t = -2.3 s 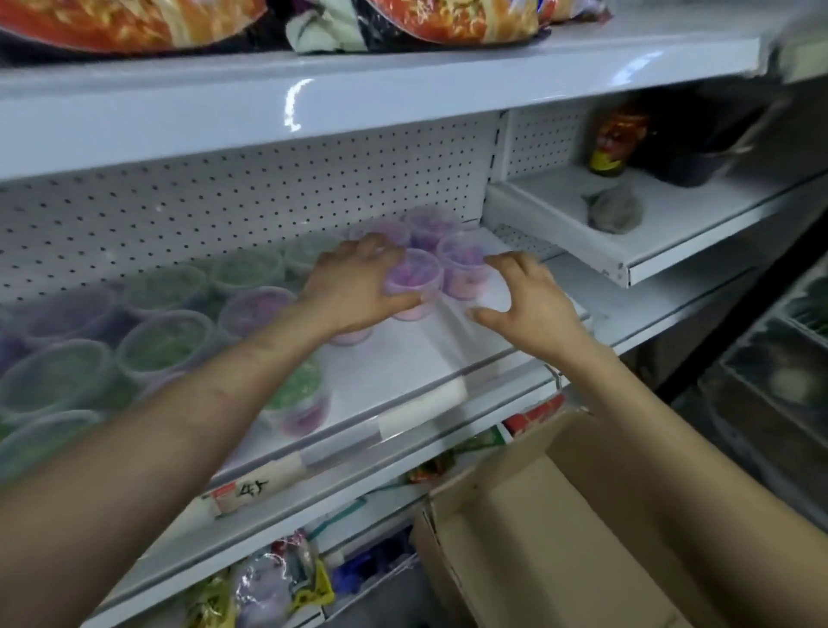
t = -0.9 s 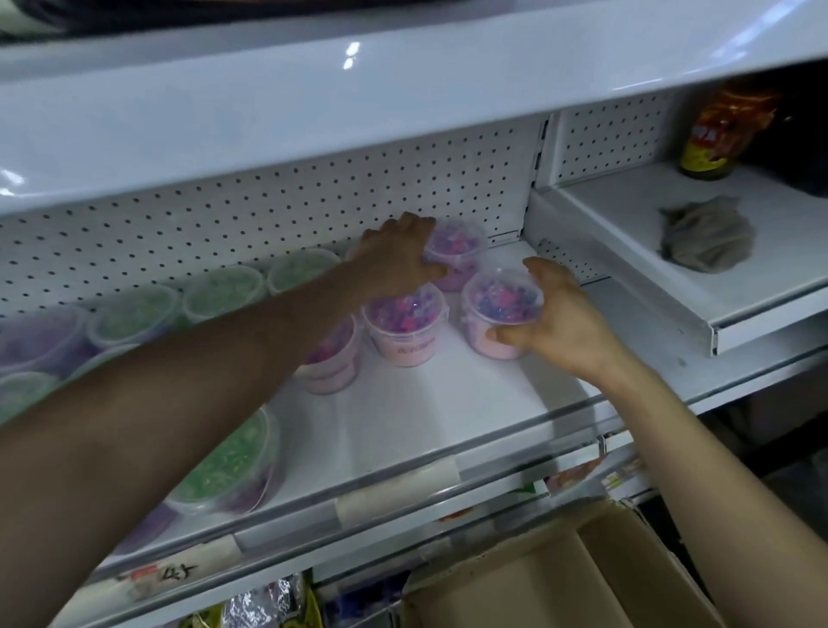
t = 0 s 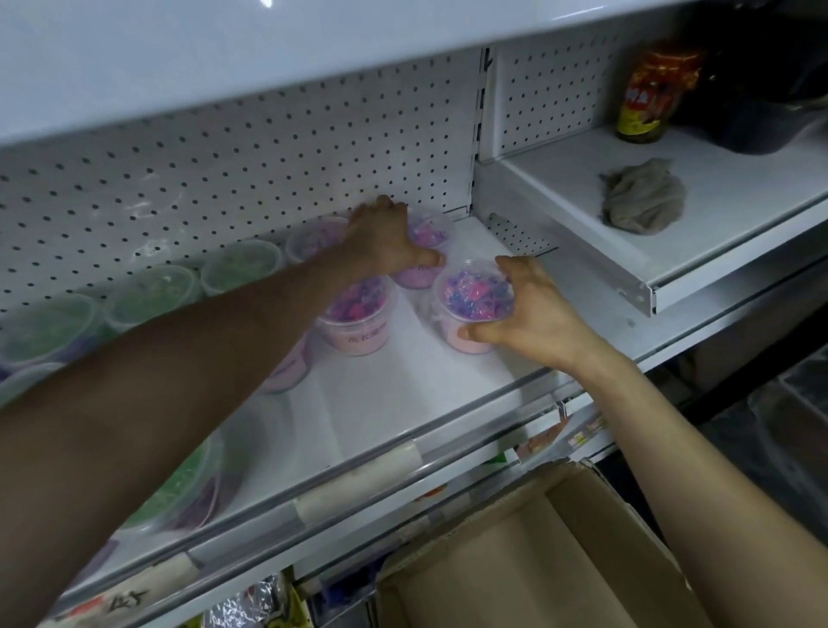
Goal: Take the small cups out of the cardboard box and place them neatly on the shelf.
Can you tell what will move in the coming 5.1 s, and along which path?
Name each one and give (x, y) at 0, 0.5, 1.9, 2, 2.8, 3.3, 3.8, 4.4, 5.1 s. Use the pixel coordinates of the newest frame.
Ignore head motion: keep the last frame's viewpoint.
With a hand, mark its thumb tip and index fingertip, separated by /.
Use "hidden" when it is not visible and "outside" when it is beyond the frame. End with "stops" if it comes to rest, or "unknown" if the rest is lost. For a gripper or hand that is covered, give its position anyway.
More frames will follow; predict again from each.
pink cup with blue and pink beads: (474, 306) (485, 319) (252, 447) (252, 447) (266, 456) (285, 451) (285, 444) (287, 439) (279, 438)
pink cup with blue and pink beads: (422, 247) (438, 240) (143, 288) (145, 291) (338, 292) (398, 357) (386, 379) (395, 380) (392, 375)
left hand: (445, 258)/(401, 218) (455, 259)/(411, 200) (156, 323)/(89, 255) (157, 324)/(90, 257) (352, 352)/(299, 289) (296, 420)/(291, 376) (277, 485)/(289, 421) (268, 482)/(270, 410) (253, 481)/(255, 418)
right hand: (460, 336)/(499, 261) (471, 350)/(513, 270) (249, 488)/(272, 373) (251, 491)/(275, 373) (296, 372)/(356, 254) (393, 413)/(427, 308) (386, 427)/(383, 364) (410, 426)/(424, 352) (409, 417)/(423, 347)

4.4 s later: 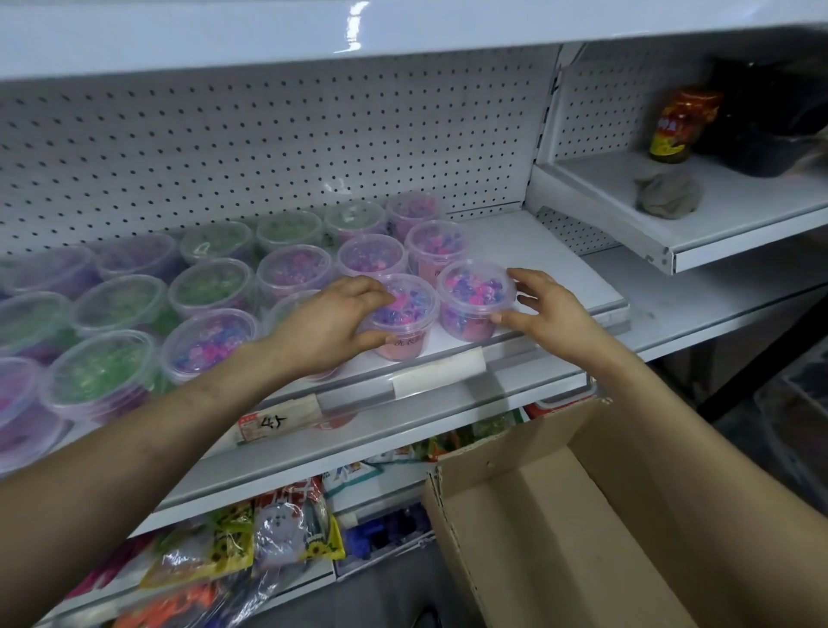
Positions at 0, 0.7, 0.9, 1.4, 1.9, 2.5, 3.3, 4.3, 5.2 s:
pink cup with green beads: (292, 316) (292, 316) (292, 316) (292, 316) (297, 338) (297, 341) (303, 336) stops
pink cup with blue and pink beads: (208, 344) (208, 344) (208, 344) (208, 352) (208, 360) (208, 363) (222, 358) (237, 353) (237, 353)
pink cup with green beads: (102, 374) (102, 374) (102, 374) (102, 374) (102, 374) (102, 374) (102, 374) (76, 392) outside
pink cup with blue and pink beads: (19, 408) (19, 408) (19, 408) (19, 408) (19, 408) (19, 408) (19, 408) (10, 404) outside
left hand: (393, 336)/(391, 296) (385, 333)/(383, 297) (369, 340)/(364, 292) (264, 362)/(253, 322) (196, 394)/(203, 362) (169, 392)/(177, 364) (177, 392)/(183, 363) outside outside
right hand: (491, 317)/(502, 273) (491, 310)/(501, 268) (496, 303)/(515, 265) (399, 331)/(389, 299) (320, 358)/(321, 347) (323, 355)/(317, 345) (347, 344)/(324, 333) (78, 417)/(96, 406) outside

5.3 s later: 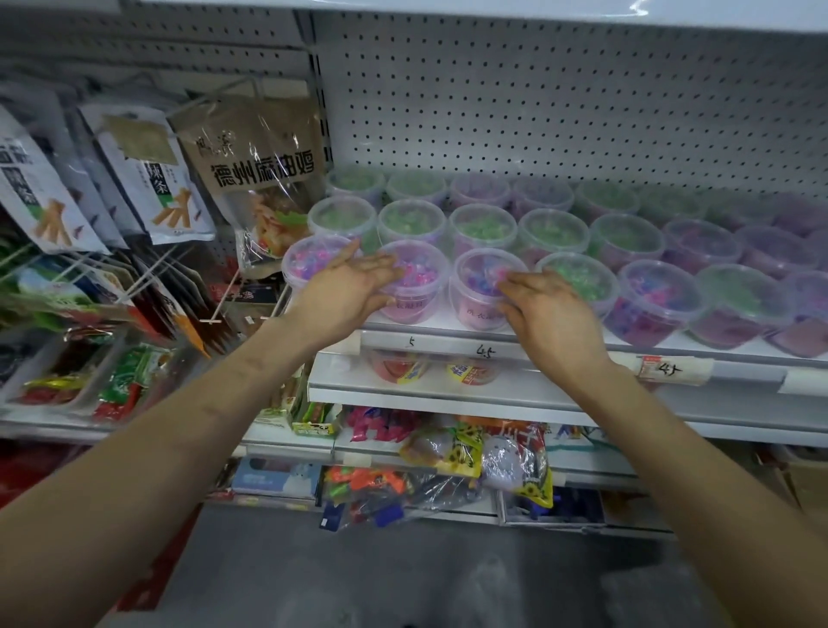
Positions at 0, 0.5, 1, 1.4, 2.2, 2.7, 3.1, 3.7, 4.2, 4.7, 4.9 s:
pink cup with green beads: (739, 306) (739, 306) (739, 306) (739, 306) (739, 306) (739, 306) (739, 306) (739, 306) (745, 303) (776, 304) (785, 306)
pink cup with green beads: (580, 285) (580, 285) (580, 285) (580, 285) (577, 283) (565, 285) (572, 290) (575, 290) (554, 289) stops
pink cup with blue and pink beads: (486, 286) (480, 280) (489, 280) (489, 280) (489, 280) (489, 280) (504, 279) (475, 284) stops
pink cup with blue and pink beads: (413, 278) (408, 280) (403, 279) (405, 279) (405, 279) (414, 276) (394, 279) stops
pink cup with blue and pink beads: (314, 263) (327, 275) (332, 274) (331, 274) (329, 274) (317, 273) (317, 273) (317, 273) (317, 273) (317, 273) hidden
left hand: (388, 297)/(397, 266) (290, 268)/(302, 252) (312, 290)/(310, 268) (315, 295)/(311, 265) (345, 298)/(315, 241) (430, 308)/(405, 256) (495, 310)/(487, 271) (584, 311)/(559, 274) (680, 322)/(657, 297) (760, 327)/(751, 310) (770, 328)/(757, 308)
right hand: (509, 307)/(508, 291) (464, 304)/(460, 269) (425, 302)/(412, 278) (446, 318)/(449, 265) (512, 308)/(522, 278) (555, 309)/(567, 283) (667, 322)/(675, 294) (756, 328)/(761, 295) (786, 337)/(771, 309) outside outside

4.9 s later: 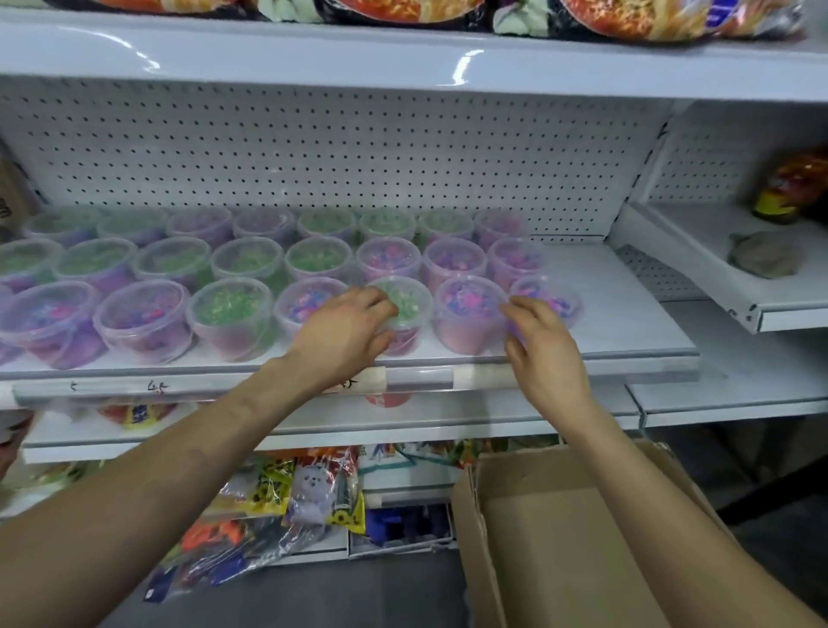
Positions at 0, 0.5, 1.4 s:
pink cup with blue and pink beads: (550, 303) (537, 313) (535, 314)
left hand: (387, 334)/(387, 316) (483, 328)/(476, 310) (473, 326)/(462, 320)
right hand: (512, 340)/(505, 310) (576, 332)/(565, 316) (568, 329)/(565, 319)

